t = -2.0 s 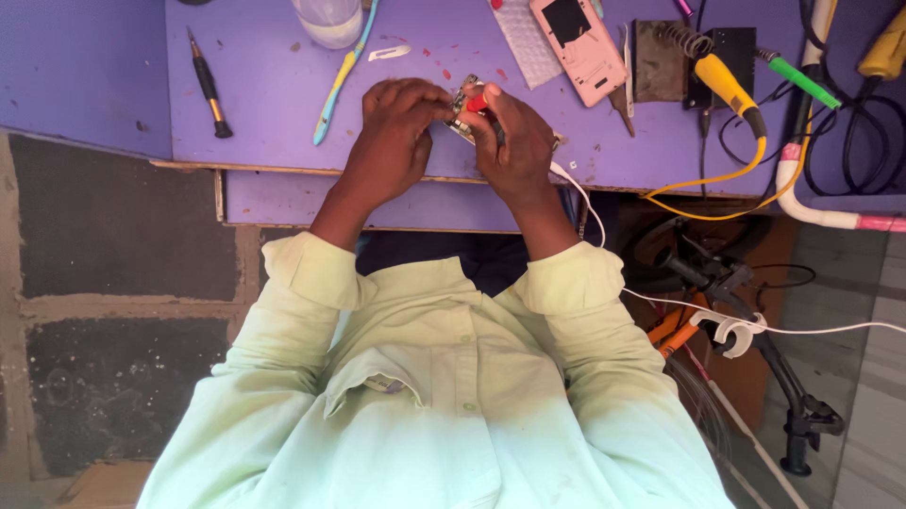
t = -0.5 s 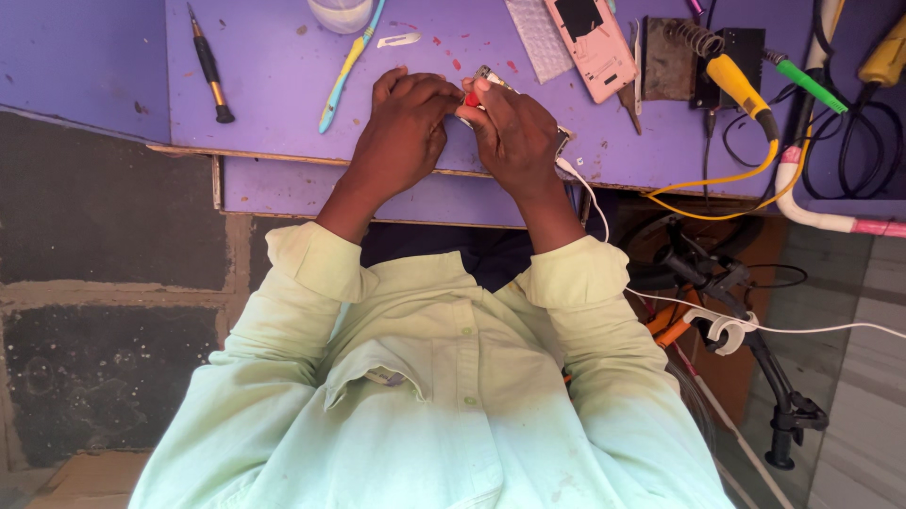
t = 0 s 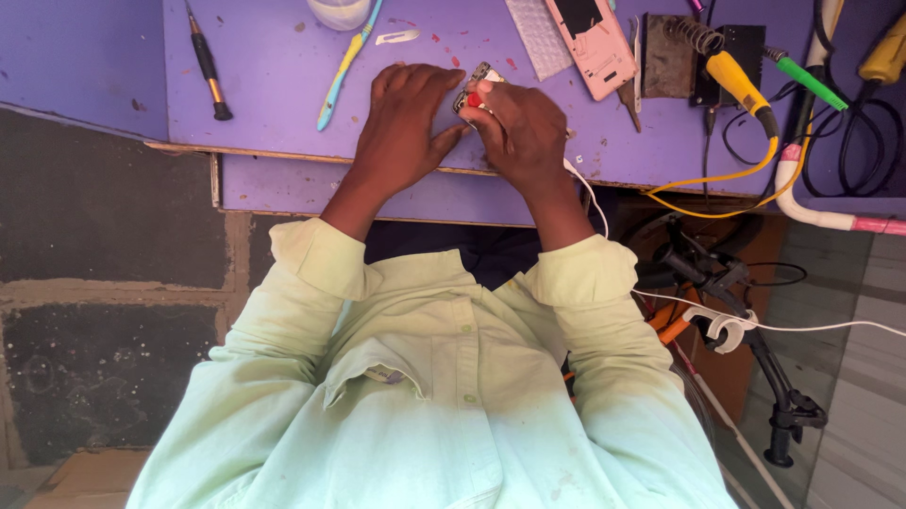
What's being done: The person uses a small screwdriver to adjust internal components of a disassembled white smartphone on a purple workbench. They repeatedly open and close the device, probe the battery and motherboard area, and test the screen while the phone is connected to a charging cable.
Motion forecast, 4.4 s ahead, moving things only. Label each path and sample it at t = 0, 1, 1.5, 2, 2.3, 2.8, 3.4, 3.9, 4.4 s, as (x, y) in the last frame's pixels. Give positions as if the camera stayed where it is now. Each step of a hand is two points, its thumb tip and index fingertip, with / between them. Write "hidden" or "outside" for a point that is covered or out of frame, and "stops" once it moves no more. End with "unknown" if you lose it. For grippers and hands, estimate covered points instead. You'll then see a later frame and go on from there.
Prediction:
white smartphone: (510, 113) (513, 114) (520, 115) (521, 120) (521, 123) (522, 124) (522, 125) (514, 123) (524, 131)
red and yellow screwdriver: (474, 99) (473, 96) hidden hidden hidden (464, 98) (547, 111) (608, 121) (650, 125)
left hand: (461, 133)/(457, 77) (467, 124)/(460, 86) (460, 123)/(462, 88) (463, 129)/(459, 89) (465, 128)/(458, 90) (466, 129)/(458, 73) (455, 129)/(460, 93) (483, 113)/(469, 75) (589, 55)/(586, 56)
right hand: (463, 109)/(483, 82) (449, 105)/(474, 73) (447, 116)/(467, 93) (462, 109)/(457, 84) (461, 110)/(458, 80) (466, 113)/(466, 73) (462, 119)/(451, 101) (596, 117)/(626, 104) (648, 127)/(700, 112)

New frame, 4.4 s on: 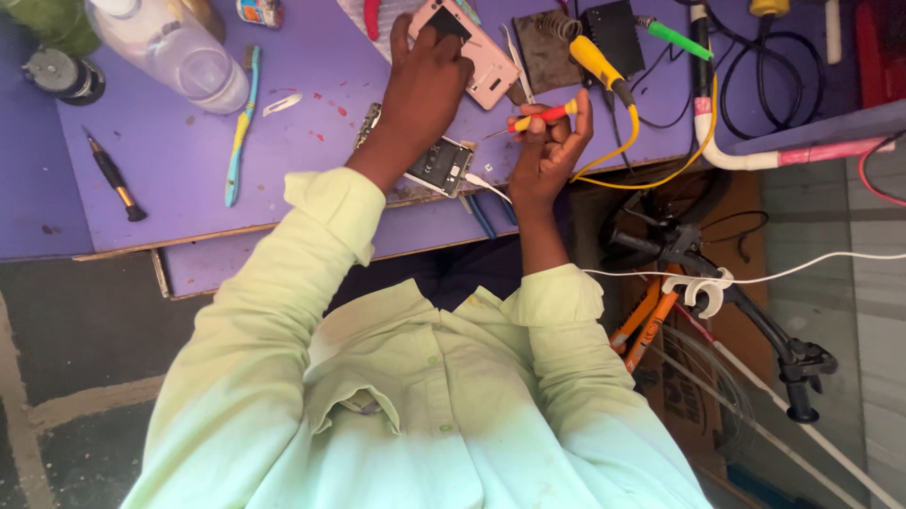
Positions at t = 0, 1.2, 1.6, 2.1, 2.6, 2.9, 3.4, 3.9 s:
white smartphone: (422, 156) (422, 156) (422, 156) (422, 156) (412, 150) (406, 151) (404, 149) (398, 154)
red and yellow screwdriver: (538, 119) (528, 126) (527, 123) (524, 124) (451, 90) (410, 93) (402, 99) (391, 109)
left hand: (461, 75)/(461, 76) (462, 68)/(453, 45) (491, 78)/(476, 58) (443, 92)/(439, 84) (373, 137)/(367, 126) (377, 138)/(372, 129) (382, 141)/(371, 131) (373, 143)/(363, 135)
right hand: (535, 122)/(579, 94) (524, 129)/(566, 99) (519, 129)/(560, 98) (516, 128)/(560, 98) (443, 100)/(482, 56) (404, 101)/(429, 57) (393, 112)/(412, 71) (386, 116)/(400, 79)

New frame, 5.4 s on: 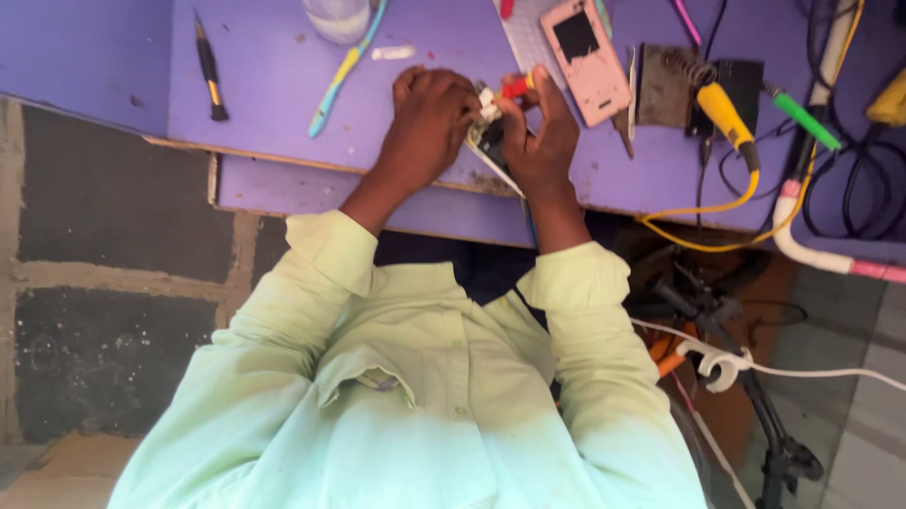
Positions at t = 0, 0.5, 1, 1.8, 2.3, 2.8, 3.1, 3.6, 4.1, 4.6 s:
red and yellow screwdriver: (514, 86) (497, 64) (500, 69) (508, 71) (495, 86) (495, 90) (497, 92) (493, 94) (494, 101) (494, 102)
left hand: (470, 119)/(474, 109) (450, 122)/(472, 91) (454, 125)/(474, 94) (451, 126)/(475, 101) (446, 137)/(470, 111) (448, 140)/(469, 111) (449, 140)/(469, 113) (450, 141)/(469, 113) (451, 129)/(461, 93) (461, 128)/(466, 112)
right hand: (506, 94)/(539, 64) (480, 79)/(511, 39) (483, 82)/(516, 47) (488, 88)/(530, 48) (476, 99)/(513, 64) (477, 101)/(514, 68) (477, 103)/(516, 74) (476, 104)/(507, 75) (484, 108)/(505, 81) (486, 110)/(508, 85)

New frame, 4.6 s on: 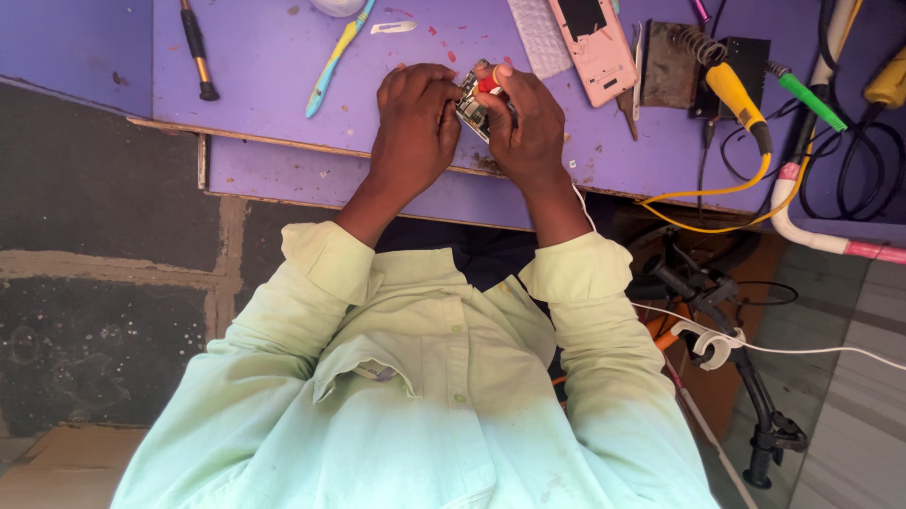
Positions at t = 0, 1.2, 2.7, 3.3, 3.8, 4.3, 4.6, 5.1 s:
white smartphone: (493, 122) (493, 117) (516, 125) (514, 120) (514, 119) (543, 105) (524, 88) (510, 91)
red and yellow screwdriver: (487, 83) (491, 79) (609, 144) (598, 147) (556, 142) (574, 135) (587, 131) (590, 95)
left hand: (452, 112)/(458, 94) (470, 122)/(457, 59) (474, 120)/(460, 64) (453, 99)/(459, 60) (445, 111)/(458, 53) (538, 106)/(551, 64) (531, 74)/(537, 51) (519, 77)/(524, 57)
right hand: (479, 92)/(501, 65) (481, 93)/(502, 69) (591, 128)/(612, 108) (554, 150)/(587, 128) (512, 162)/(556, 122) (587, 149)/(554, 113) (577, 133)/(582, 103) (551, 101)/(579, 79)

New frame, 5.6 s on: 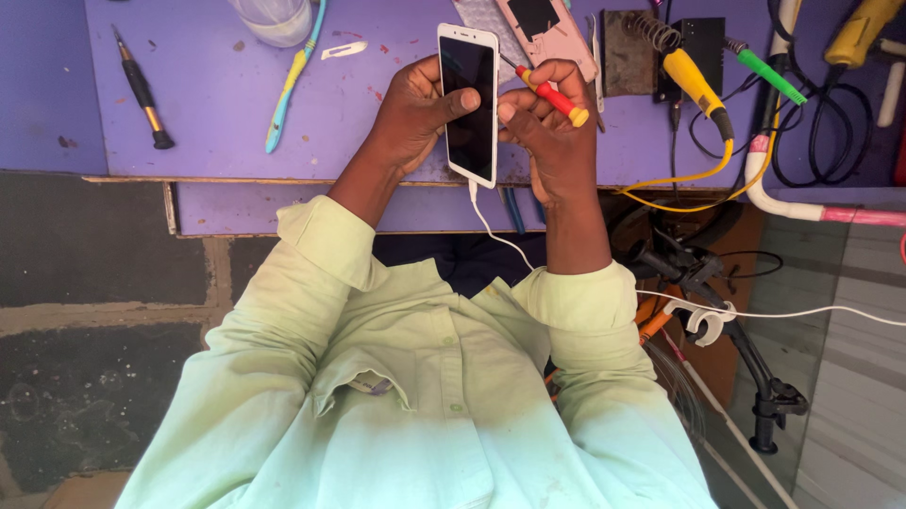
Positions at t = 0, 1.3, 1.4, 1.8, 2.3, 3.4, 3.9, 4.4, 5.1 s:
white smartphone: (469, 105) (487, 103) (488, 102) (487, 98) (483, 95) (456, 96) (462, 86) (470, 93) (458, 93)
red and yellow screwdriver: (548, 93) (557, 84) (556, 83) (558, 82) (564, 83) (518, 129) (566, 104) (587, 142) (517, 162)
left hand: (478, 96)/(482, 74) (474, 80)/(493, 72) (472, 75)/(494, 72) (483, 102)/(494, 64) (492, 111)/(488, 51) (445, 85)/(488, 43) (459, 91)/(465, 35) (473, 88)/(483, 50) (459, 86)/(467, 39)
right hand: (505, 107)/(533, 78) (526, 96)/(546, 70) (526, 95)/(546, 69) (525, 92)/(546, 67) (542, 84)/(554, 69) (473, 113)/(495, 101) (528, 87)/(552, 84) (587, 118)/(578, 113) (519, 166)/(534, 153)

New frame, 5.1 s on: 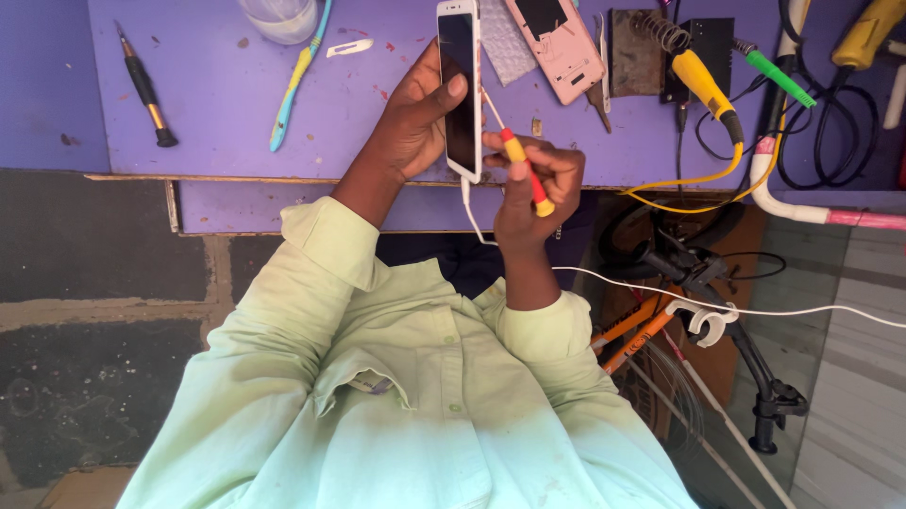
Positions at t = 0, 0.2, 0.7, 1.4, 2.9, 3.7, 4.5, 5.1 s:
white smartphone: (460, 91) (459, 92) (458, 94) (460, 93) (477, 91) (478, 96) stops
red and yellow screwdriver: (520, 161) (520, 162) (518, 162) (518, 162) (539, 142) stops
white charging cable: (648, 288) (648, 290) (646, 290) (646, 288) (643, 286) (669, 288) (674, 306) (674, 307)
left hand: (462, 83)/(470, 36) (464, 86)/(473, 37) (462, 88)/(472, 39) (463, 88)/(475, 38) (487, 94)/(482, 38) (494, 105)/(484, 43) stops
right hand: (522, 166)/(536, 152) (524, 167)/(535, 156) (521, 162)/(533, 155) (521, 165)/(534, 158) (550, 142)/(557, 141) (550, 147)/(559, 146) stops

